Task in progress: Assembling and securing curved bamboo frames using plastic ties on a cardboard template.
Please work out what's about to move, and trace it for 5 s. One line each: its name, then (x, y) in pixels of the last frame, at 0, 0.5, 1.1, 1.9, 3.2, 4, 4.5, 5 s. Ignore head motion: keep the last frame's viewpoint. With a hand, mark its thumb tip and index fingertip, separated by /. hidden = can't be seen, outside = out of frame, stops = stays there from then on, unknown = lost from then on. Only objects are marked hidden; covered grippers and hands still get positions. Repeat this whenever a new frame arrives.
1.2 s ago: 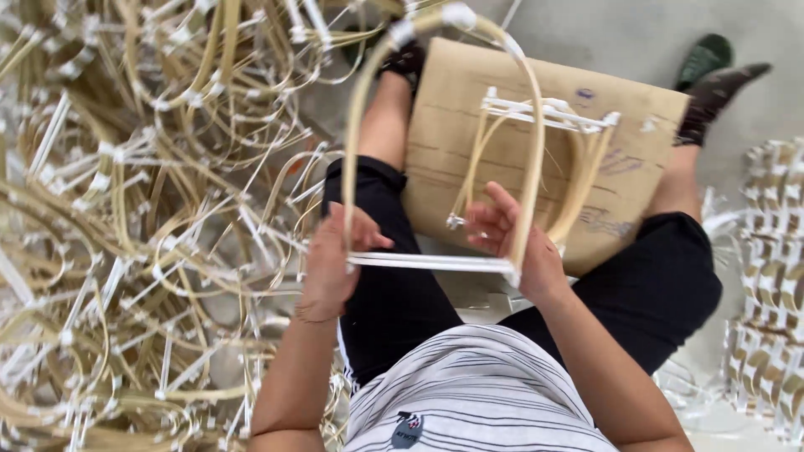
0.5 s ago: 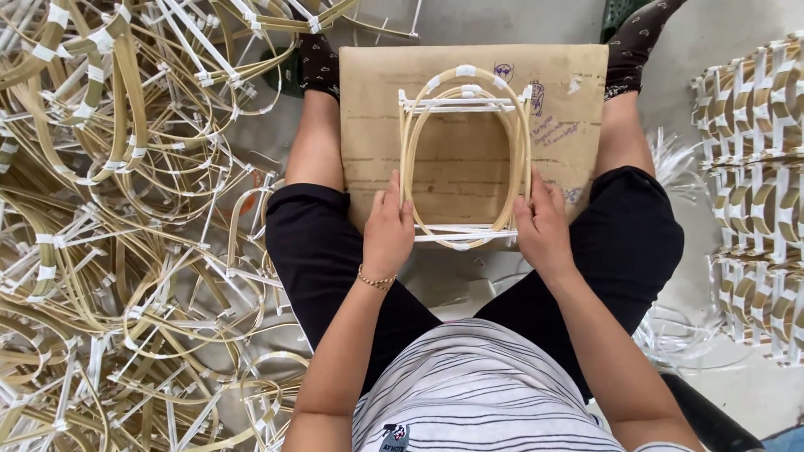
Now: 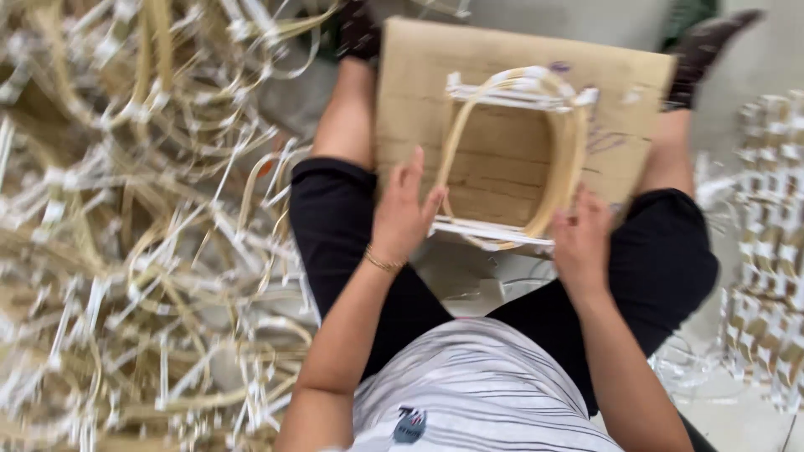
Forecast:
U-shaped bamboo frame with white crossbar: hidden hidden (465, 240) (513, 158) (510, 152) (510, 152) (510, 152) hidden
U-shaped bamboo frame with white crossbar: hidden hidden hidden hidden (196, 274) (215, 240) (508, 165) (524, 158)
left hand: (419, 182)/(402, 153) (326, 228)/(317, 225) (403, 276)/(422, 257) (449, 165)/(431, 122) (262, 249)/(247, 251) (243, 289)/(218, 256) (434, 204)/(415, 155) (449, 179)/(442, 142)
right hand: (560, 212)/(582, 184) (555, 212)/(575, 176) (570, 201)/(501, 212) (557, 207)/(582, 172) (587, 204)/(612, 173) (490, 242)/(506, 181) (570, 219)/(567, 193) (567, 216)/(596, 180)

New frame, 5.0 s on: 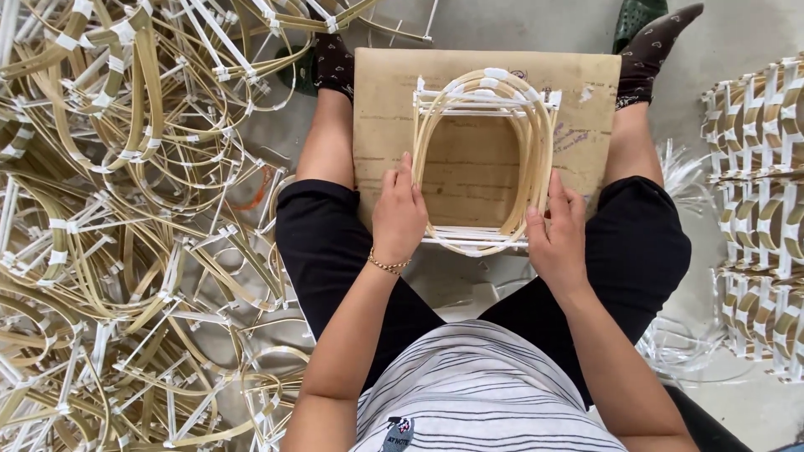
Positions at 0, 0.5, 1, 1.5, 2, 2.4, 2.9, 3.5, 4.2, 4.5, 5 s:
U-shaped bamboo frame with white crossbar: hidden hidden (155, 292) (441, 267) (451, 296) (449, 289) (485, 212) (490, 163) (471, 151) stops
U-shaped bamboo frame with white crossbar: hidden hidden hidden hidden hidden hidden hidden hidden hidden (278, 326) (215, 344)
left hand: (415, 188)/(405, 154) (243, 225)/(226, 220) (224, 280)/(234, 284) (339, 250)/(386, 260) (367, 246)/(387, 260) (364, 244)/(382, 246) (419, 196)/(418, 183) (425, 172)/(410, 136) (287, 271)/(267, 276) (289, 288)/(287, 290) (163, 389)/(167, 396)
right hand: (532, 210)/(554, 172) (549, 212)/(561, 182) (506, 226)/(504, 194) (499, 233)/(503, 203) (510, 272)/(518, 241) (513, 267)/(526, 229) (541, 228)/(563, 192) (542, 183)/(569, 136) (553, 223)/(524, 207) (506, 219)/(497, 210) (496, 238)/(484, 228)

